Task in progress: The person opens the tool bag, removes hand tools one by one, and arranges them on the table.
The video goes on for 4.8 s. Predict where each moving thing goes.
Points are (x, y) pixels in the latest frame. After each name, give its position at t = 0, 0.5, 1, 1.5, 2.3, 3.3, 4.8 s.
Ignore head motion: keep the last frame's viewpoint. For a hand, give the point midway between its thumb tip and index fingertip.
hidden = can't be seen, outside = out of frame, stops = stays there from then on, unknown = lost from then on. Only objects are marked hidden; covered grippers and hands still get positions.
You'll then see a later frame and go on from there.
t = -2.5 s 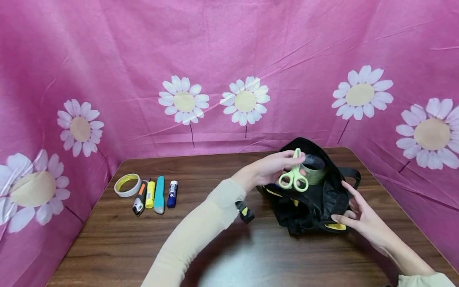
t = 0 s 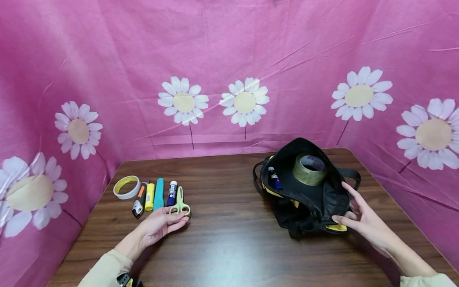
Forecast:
light green scissors: (180, 203) (185, 203) (193, 201) stops
blue glue stick with white end: (275, 178) (275, 178) (275, 178) (275, 178) (275, 178) (275, 178) (297, 179)
left hand: (186, 216) (186, 213) (187, 216) (209, 203) (307, 165) (296, 168) (306, 180)

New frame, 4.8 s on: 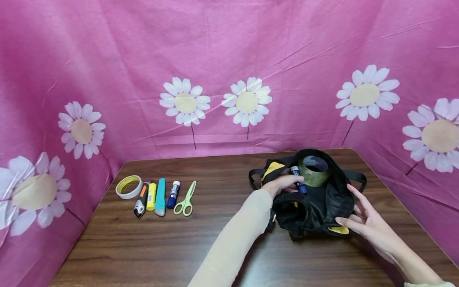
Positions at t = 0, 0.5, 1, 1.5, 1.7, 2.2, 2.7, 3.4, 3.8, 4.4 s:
blue glue stick with white end: (299, 180) (302, 177) (310, 170) (315, 166) (316, 162) (292, 171) (227, 183) (199, 190) (198, 194) (202, 188)
left hand: (309, 181) (315, 178) (321, 167) (325, 161) (328, 158) (304, 164) (240, 177) (210, 197) stops

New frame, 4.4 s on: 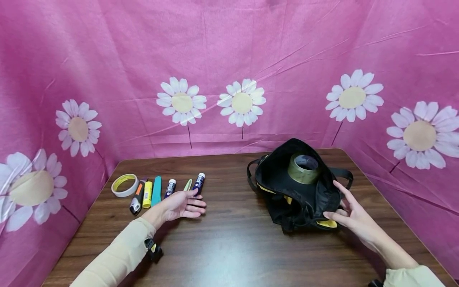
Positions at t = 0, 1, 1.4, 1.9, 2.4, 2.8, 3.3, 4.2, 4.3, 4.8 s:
left hand: (203, 196) (209, 197) (234, 191) (292, 165) (314, 158) (311, 156) (307, 161) (300, 172) stops

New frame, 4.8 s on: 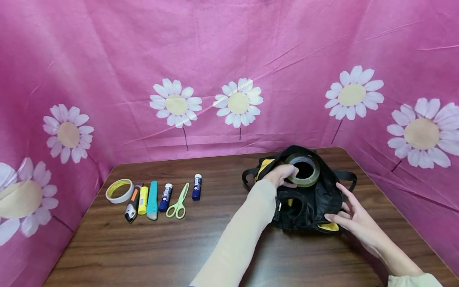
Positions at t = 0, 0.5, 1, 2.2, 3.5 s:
roll of clear packing tape: (303, 171) (306, 174) (305, 171) (220, 177) (220, 185)
left hand: (298, 176) (305, 173) (306, 165) (214, 174) (209, 177)

